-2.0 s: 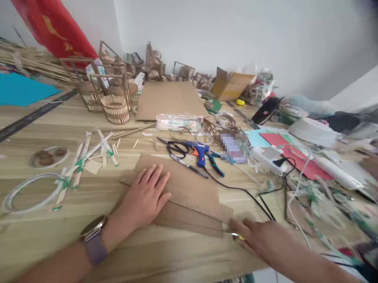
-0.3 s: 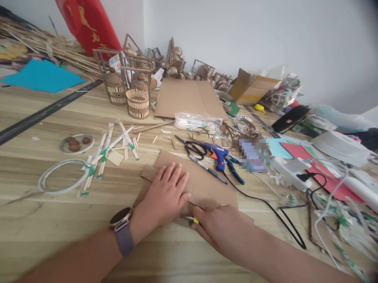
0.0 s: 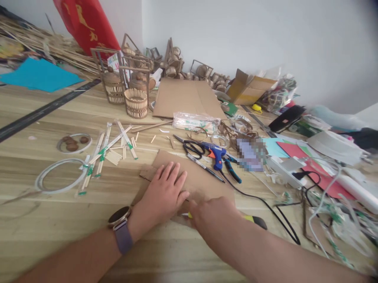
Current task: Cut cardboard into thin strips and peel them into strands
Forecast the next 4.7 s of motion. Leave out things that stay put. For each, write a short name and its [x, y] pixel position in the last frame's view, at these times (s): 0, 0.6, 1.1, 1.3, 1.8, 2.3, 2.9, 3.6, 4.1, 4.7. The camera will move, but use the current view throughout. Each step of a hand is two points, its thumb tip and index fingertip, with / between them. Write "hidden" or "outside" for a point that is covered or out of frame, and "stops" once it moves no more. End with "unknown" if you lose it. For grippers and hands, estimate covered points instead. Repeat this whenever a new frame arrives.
yellow and black utility knife: [212, 223] [257, 232] [280, 244] [288, 248] [307, 257] [343, 276] [265, 246] [209, 226] [216, 229] [165, 218]
brown cardboard sheet with barcode on back: [195, 186] [195, 187] [195, 188] [194, 188] [195, 189] [196, 192] [196, 192] [189, 188] [193, 197] [198, 191]
long narrow cardboard strip: [193, 193] [194, 195] [193, 197] [193, 196] [193, 197] [193, 197] [193, 197] [194, 193] [202, 193] [203, 194]
left hand: [187, 191]/[185, 173] [188, 192]/[185, 173] [187, 192]/[185, 173] [187, 192]/[185, 173] [187, 191]/[185, 173] [186, 191]/[185, 173] [185, 192]/[184, 173] [174, 190]/[176, 172] [177, 194]/[180, 180] [185, 197]/[187, 175]

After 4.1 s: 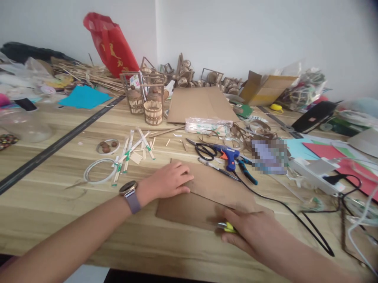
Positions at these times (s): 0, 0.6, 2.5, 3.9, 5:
yellow and black utility knife: [229, 227] [179, 212] [275, 234] [245, 223] [220, 221]
left hand: [190, 191]/[192, 179] [198, 195]/[200, 175] [197, 196]/[201, 176] stops
right hand: [222, 228]/[224, 223] [182, 214]/[184, 210] [218, 223]/[209, 225] [196, 220]/[188, 218] [209, 220]/[210, 221]

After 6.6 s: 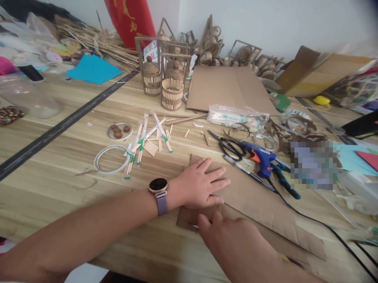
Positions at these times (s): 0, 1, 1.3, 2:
yellow and black utility knife: [285, 259] [189, 221] [187, 220] [230, 238]
right hand: [217, 227]/[206, 229] [204, 225]/[198, 222] [206, 228]/[198, 225] [257, 241]/[241, 242]

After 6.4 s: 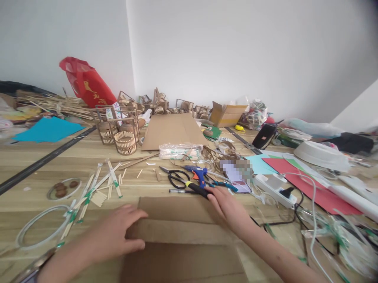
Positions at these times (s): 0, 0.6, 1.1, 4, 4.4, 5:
yellow and black utility knife: [200, 189] [207, 181] [212, 183] [212, 183] [212, 183] [209, 181]
brown cardboard sheet with barcode on back: [180, 248] [180, 248] [179, 240] hidden hidden [163, 253]
long narrow cardboard strip: [180, 232] [160, 188] [151, 188] stops
left hand: [137, 240]/[145, 217] [139, 197]/[138, 184] [164, 237]/[164, 205] unknown
right hand: [209, 194]/[203, 189] [211, 187]/[210, 179] [199, 224]/[195, 214] unknown

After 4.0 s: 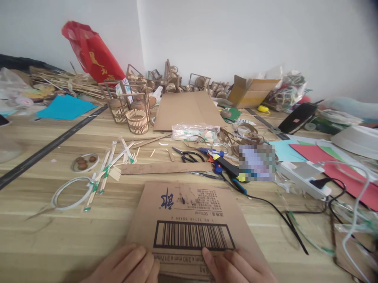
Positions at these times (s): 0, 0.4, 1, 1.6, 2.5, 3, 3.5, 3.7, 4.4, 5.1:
yellow and black utility knife: [228, 167] [228, 167] [227, 165] [219, 158] [177, 195] [176, 195] [175, 195] [175, 195] [188, 200] [177, 200]
brown cardboard sheet with barcode on back: hidden hidden [181, 230] [187, 227] [168, 217] [166, 212] [167, 211] [167, 212] [171, 218] [162, 230]

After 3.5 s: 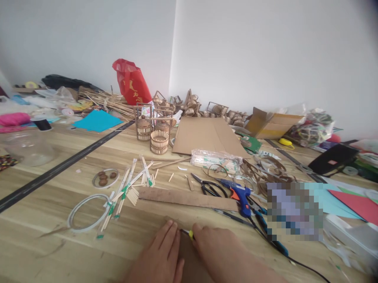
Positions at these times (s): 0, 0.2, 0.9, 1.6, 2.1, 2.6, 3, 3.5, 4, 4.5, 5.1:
yellow and black utility knife: [191, 234] [191, 235] [206, 245] [195, 243] [208, 253] [226, 265] outside outside [236, 264] [215, 256] [212, 255]
brown cardboard sheet with barcode on back: [194, 265] [193, 266] [199, 278] outside outside outside outside outside outside outside outside
left hand: [181, 257]/[182, 232] [180, 258]/[182, 232] [180, 260]/[181, 235] [184, 212]/[183, 190] [184, 212]/[183, 190] [185, 212]/[183, 191] [185, 212]/[183, 192] [185, 212]/[184, 193] [196, 216]/[200, 199] [199, 218]/[199, 200] [200, 220]/[200, 201]
right hand: [206, 242]/[198, 240] [209, 246]/[199, 240] [221, 253]/[213, 248] [220, 251]/[209, 255] [227, 260]/[219, 258] [245, 273]/[234, 270] outside outside [243, 273]/[246, 279] [219, 259]/[223, 263] [221, 261]/[220, 263]

